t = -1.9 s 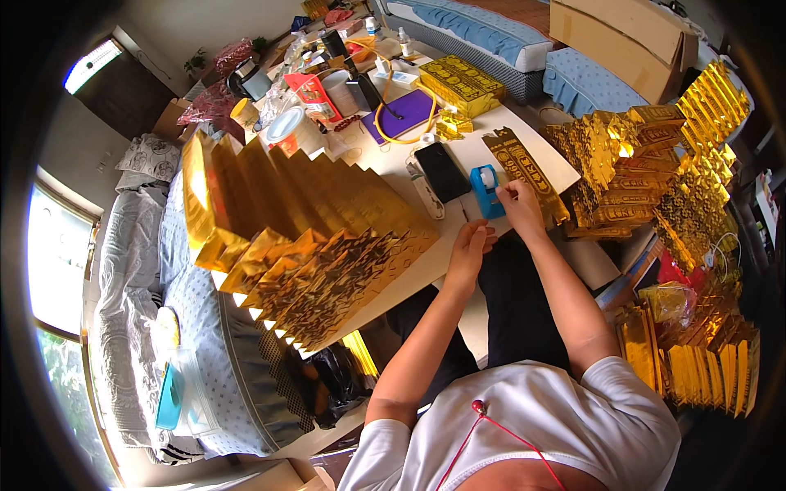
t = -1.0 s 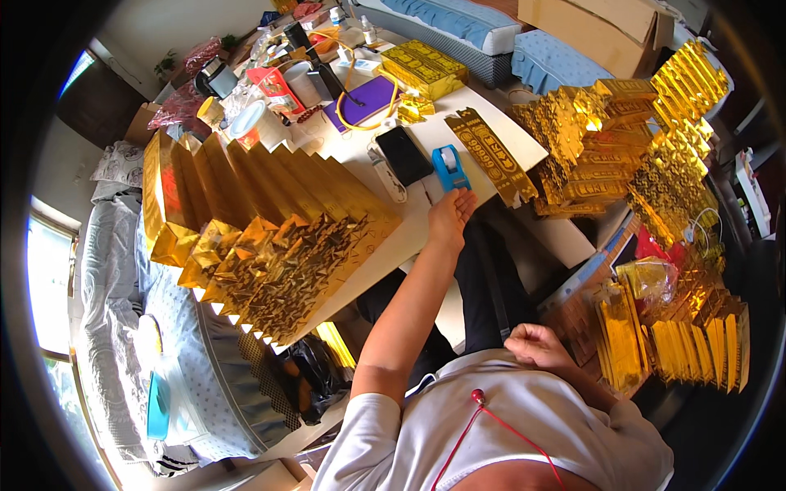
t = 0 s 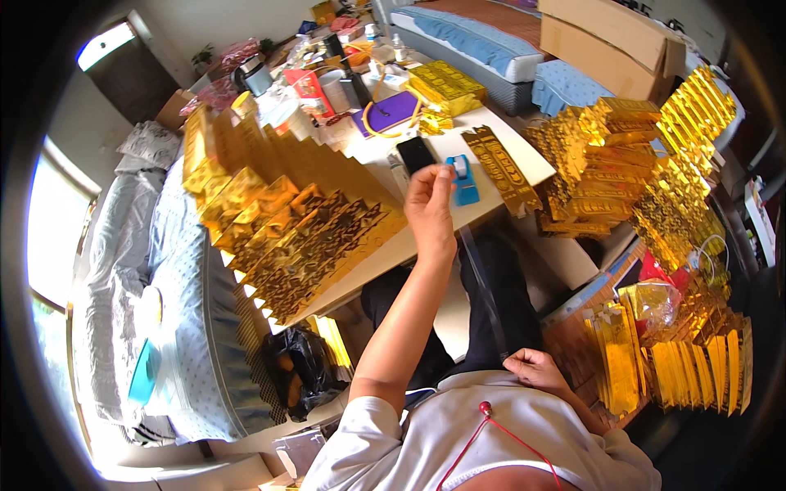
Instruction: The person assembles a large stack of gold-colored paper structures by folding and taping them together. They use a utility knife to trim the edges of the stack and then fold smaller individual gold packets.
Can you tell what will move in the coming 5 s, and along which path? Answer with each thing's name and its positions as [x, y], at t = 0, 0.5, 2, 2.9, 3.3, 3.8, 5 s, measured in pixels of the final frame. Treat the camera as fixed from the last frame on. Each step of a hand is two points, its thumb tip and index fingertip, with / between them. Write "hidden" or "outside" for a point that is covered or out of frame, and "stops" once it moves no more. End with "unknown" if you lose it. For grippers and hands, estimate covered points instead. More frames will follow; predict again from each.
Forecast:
large stepped gold paper stack: [285, 209] [285, 209] [285, 209] [285, 209] [285, 209] [285, 209] [256, 219]
strip of clear tape: [483, 288] [308, 260] [293, 221] [289, 210] [288, 211] [247, 216] hidden
left hand: [445, 173]/[446, 172] [213, 202]/[201, 196] [221, 183]/[216, 179] [220, 177]/[214, 171] [216, 176]/[198, 171] [212, 173]/[199, 171] [251, 351]/[246, 338]
right hand: [505, 363]/[506, 366] [393, 309]/[397, 309] [350, 268]/[358, 266] [348, 266]/[360, 265] [352, 268]/[370, 269] [295, 244]/[288, 247] [363, 320]/[362, 287]

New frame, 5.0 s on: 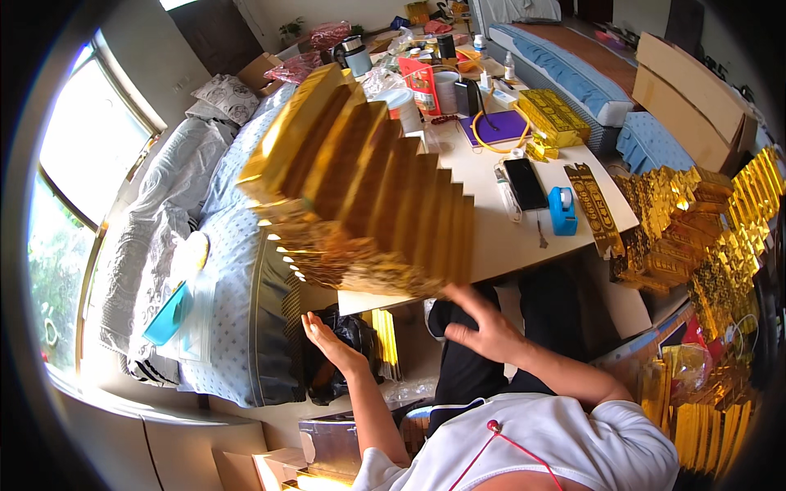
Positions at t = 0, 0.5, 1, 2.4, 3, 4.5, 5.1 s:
large stepped gold paper stack: [359, 196] [340, 199] [355, 200] [388, 196] [373, 199] [387, 228] [395, 226]
left hand: [311, 328]/[304, 313] [328, 302]/[330, 284] [297, 265]/[318, 253] [289, 283]/[311, 262] [366, 312]/[348, 300] [465, 293]/[465, 297] [464, 294]/[458, 294]
right hand: [452, 323]/[456, 291] [464, 213]/[461, 201] [449, 348]/[453, 308] [496, 259]/[505, 236] [494, 281]/[497, 257] [475, 172]/[473, 174] [475, 169]/[474, 174]

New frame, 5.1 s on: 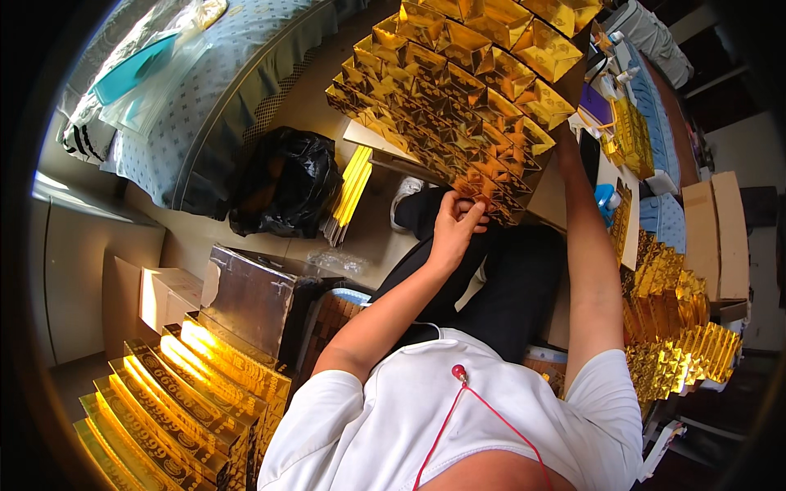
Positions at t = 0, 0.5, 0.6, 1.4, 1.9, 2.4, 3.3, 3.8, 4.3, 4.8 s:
large stepped gold paper stack: [467, 92] [455, 85] [463, 82] [455, 86] [461, 91] [465, 79] [476, 72] [483, 75] [481, 81] [482, 82]
white utility knife: [577, 152] [577, 152] [577, 152] [577, 152] [577, 152] [577, 152] [580, 204] [556, 246] [538, 242] [523, 250]
left hand: [482, 204]/[472, 199] [479, 199]/[450, 182] [481, 198]/[454, 180] [482, 206]/[476, 187] [478, 212]/[484, 207] [438, 181]/[452, 189] [451, 160]/[460, 167] [498, 175]/[479, 161] [504, 177]/[483, 164] [506, 177]/[485, 163]
right hand: [563, 111]/[549, 113] [561, 112]/[544, 114] [568, 123]/[547, 120] [565, 132]/[551, 125] [564, 133]/[552, 127] [574, 155]/[590, 148] [578, 208]/[569, 200] [551, 255]/[560, 253] [532, 256]/[541, 263] [517, 254]/[531, 261]

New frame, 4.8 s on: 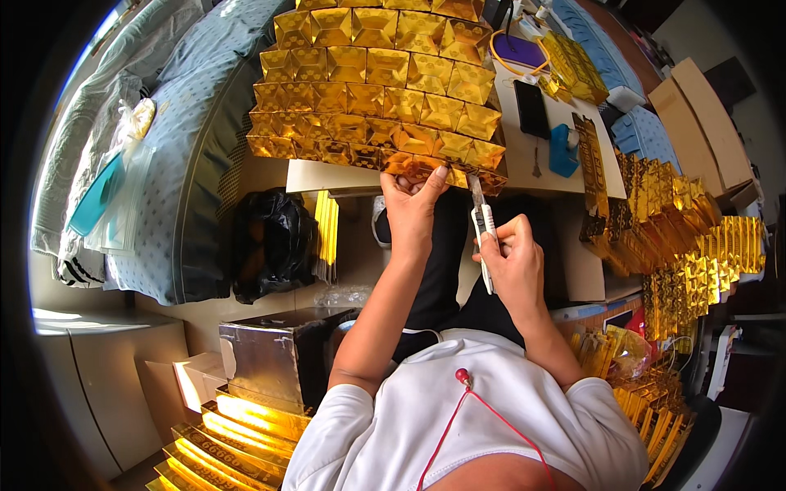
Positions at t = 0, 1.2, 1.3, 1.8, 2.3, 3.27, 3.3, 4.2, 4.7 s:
white utility knife: [484, 231] [499, 220] [498, 225] [474, 244] [470, 245] [463, 244] [462, 244] [470, 248] [517, 199]
left hand: [441, 167]/[418, 162] [444, 170]/[418, 169] [445, 170]/[418, 169] [446, 171]/[417, 173] [444, 174]/[417, 174] [439, 175]/[415, 172] [438, 174]/[415, 171] [441, 177]/[417, 174] [439, 192]/[411, 184]
right hand: [483, 235]/[500, 237] [502, 230]/[501, 220] [504, 230]/[495, 221] [485, 237]/[464, 231] [482, 236]/[460, 230] [478, 232]/[459, 231] [476, 231]/[457, 230] [481, 229]/[454, 226] [497, 200]/[511, 180]

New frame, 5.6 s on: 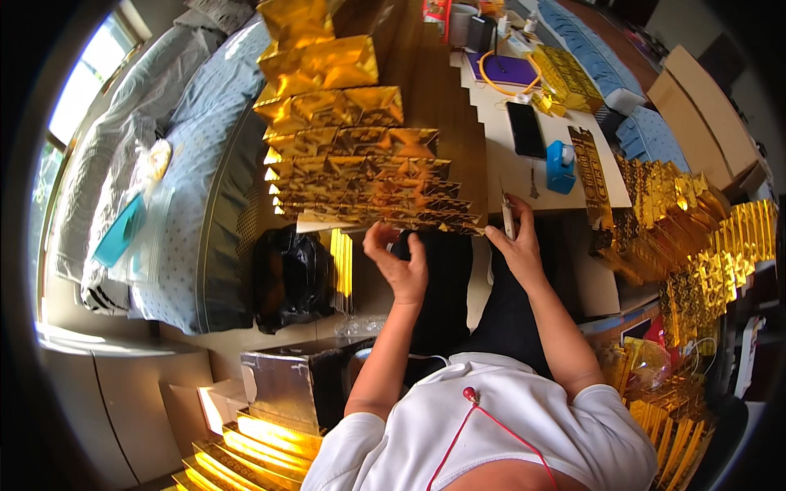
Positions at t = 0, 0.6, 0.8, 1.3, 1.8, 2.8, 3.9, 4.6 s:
large stepped gold paper stack: [368, 129] [361, 108] [361, 108] [361, 108] [393, 110] [402, 108] stops
white utility knife: [507, 216] [585, 180] [585, 166] [575, 153] stops
left hand: [410, 237]/[376, 223] [315, 243]/[295, 234] [325, 243]/[305, 234] [279, 226]/[261, 219] [313, 230]/[297, 220] [485, 262]/[490, 243] [547, 175]/[557, 183] [551, 177]/[561, 183]
right hand: [488, 227]/[504, 197] [589, 171]/[593, 160] [589, 159]/[592, 149] [509, 224]/[523, 191] [498, 202]/[508, 175] [557, 183]/[578, 174] [557, 161]/[556, 171] [560, 162]/[558, 170]

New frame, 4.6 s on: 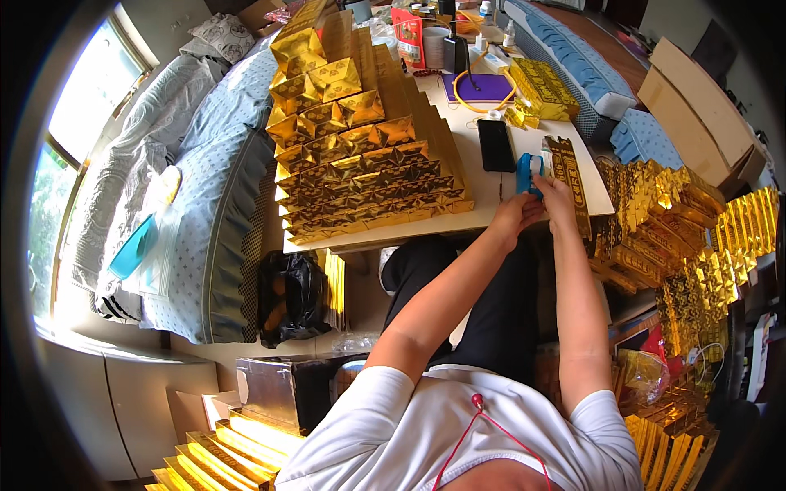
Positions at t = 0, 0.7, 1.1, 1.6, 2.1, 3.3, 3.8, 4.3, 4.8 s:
strip of clear tape: hidden hidden hidden hidden [538, 275] [521, 282] [399, 208] [369, 174] [383, 168]
left hand: [524, 192]/[537, 196] [528, 215]/[533, 209] [529, 209]/[533, 203] [524, 189]/[537, 197] [522, 196]/[534, 200] [538, 185]/[538, 187] [338, 87]/[340, 83] [307, 79]/[310, 67] [340, 93]/[340, 82]
right hand: [535, 175]/[534, 183] [538, 172]/[536, 179] [538, 172]/[536, 179] [536, 188]/[535, 196] [538, 327]/[540, 335] [504, 364]/[507, 369] [441, 286]/[447, 286] [414, 255]/[419, 256] [409, 236]/[414, 237]

